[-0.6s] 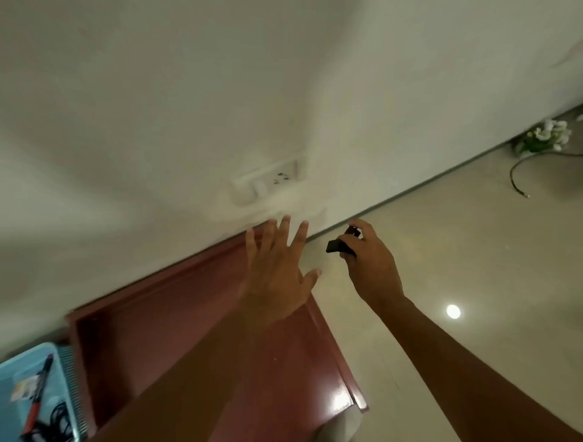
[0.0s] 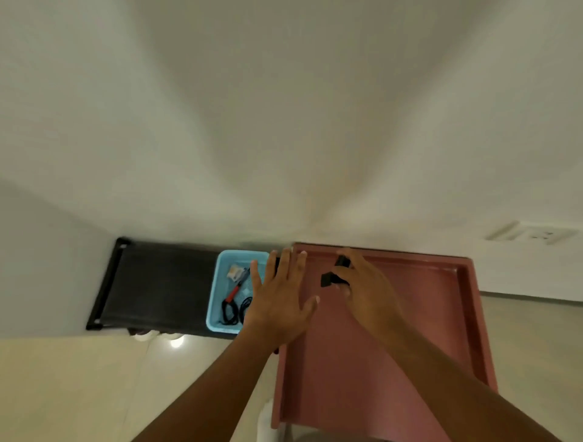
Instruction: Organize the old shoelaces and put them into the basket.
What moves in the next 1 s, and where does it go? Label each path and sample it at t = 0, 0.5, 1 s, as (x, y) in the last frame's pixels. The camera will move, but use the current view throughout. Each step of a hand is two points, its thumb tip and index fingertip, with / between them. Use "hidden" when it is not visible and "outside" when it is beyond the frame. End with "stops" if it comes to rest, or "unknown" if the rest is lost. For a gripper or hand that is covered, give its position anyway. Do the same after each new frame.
small black shoelace bundle: (335, 273) (237, 283) (239, 284)
left hand: (312, 291)/(295, 249) (214, 305)/(195, 273) (212, 302)/(195, 275)
right hand: (336, 288)/(326, 274) (245, 285)/(242, 277) (246, 289)/(244, 280)

